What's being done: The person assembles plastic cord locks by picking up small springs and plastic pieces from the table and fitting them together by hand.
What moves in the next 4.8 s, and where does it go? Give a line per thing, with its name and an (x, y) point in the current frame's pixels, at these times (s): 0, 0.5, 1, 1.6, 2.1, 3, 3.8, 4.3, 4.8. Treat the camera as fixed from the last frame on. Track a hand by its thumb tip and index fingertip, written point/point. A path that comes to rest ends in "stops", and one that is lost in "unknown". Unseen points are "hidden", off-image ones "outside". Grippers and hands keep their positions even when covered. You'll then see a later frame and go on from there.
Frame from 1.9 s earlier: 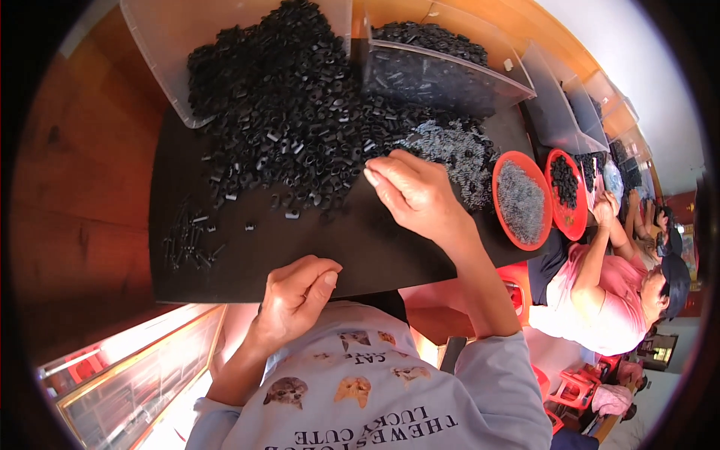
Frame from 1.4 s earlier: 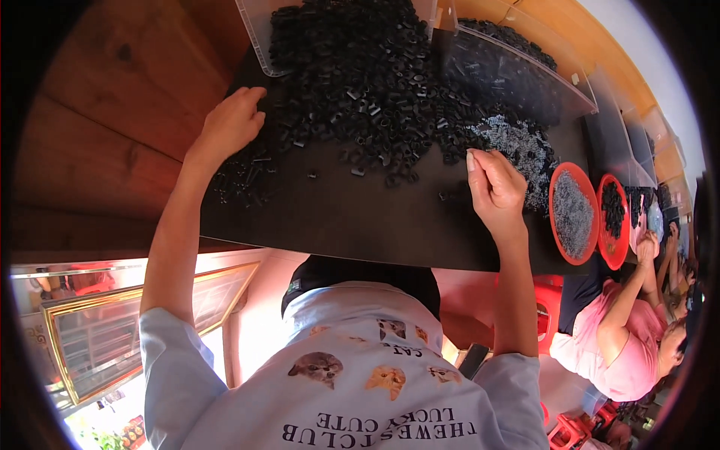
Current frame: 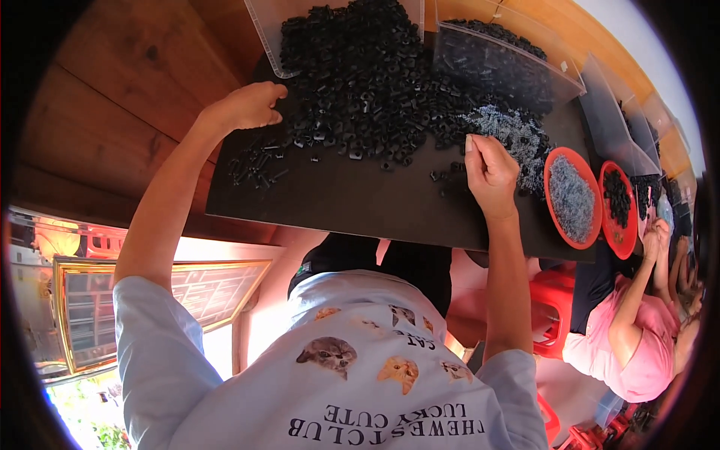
clear plastic bin of black pieces: (335, 28) (335, 28) (335, 28) (336, 29) (334, 30) (336, 38) (340, 46) (336, 54) (336, 54)
left hand: (276, 116)/(281, 96) (295, 92)/(294, 87) (284, 96)/(285, 89) (278, 54)/(276, 51) (284, 63)/(282, 63) (276, 60)/(282, 65) (280, 68)/(277, 66) (262, 110)/(264, 92) (289, 115)/(293, 101)

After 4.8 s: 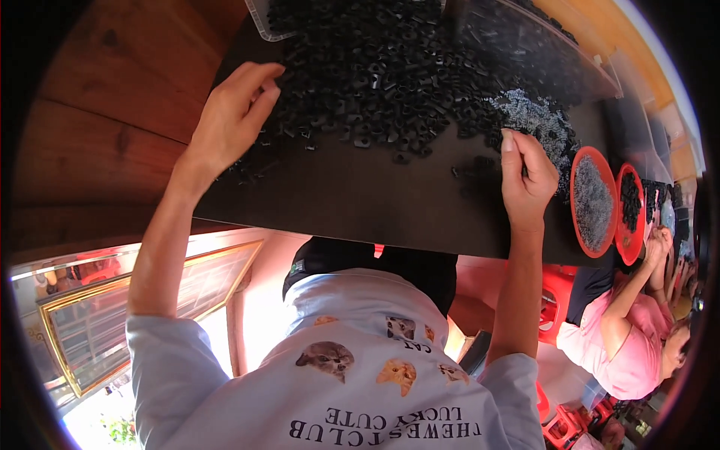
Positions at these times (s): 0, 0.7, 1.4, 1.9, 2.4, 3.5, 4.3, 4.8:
left hand: (276, 92)/(281, 74) (360, 221)/(346, 229) (360, 222)/(344, 230) (360, 223)/(350, 228) (359, 222)/(349, 226) (360, 216)/(350, 221) (358, 217)/(352, 221) (372, 227)/(365, 231)
right hand: (507, 137)/(508, 132) (300, 135)/(288, 112) (326, 108)/(318, 102) (401, 149)/(428, 114) (482, 184)/(498, 162) (477, 133)/(492, 124) (527, 146)/(526, 145) (475, 121)/(472, 111)

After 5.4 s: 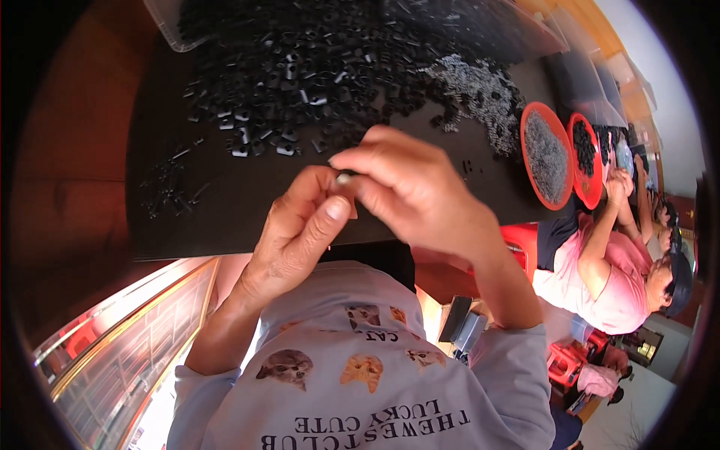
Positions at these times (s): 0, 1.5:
black plastic cord lock body: (344, 177) (367, 200)
left hand: (338, 195)/(349, 194) (356, 191)/(366, 213)
right hand: (356, 178)/(347, 157) (467, 159)/(466, 153)

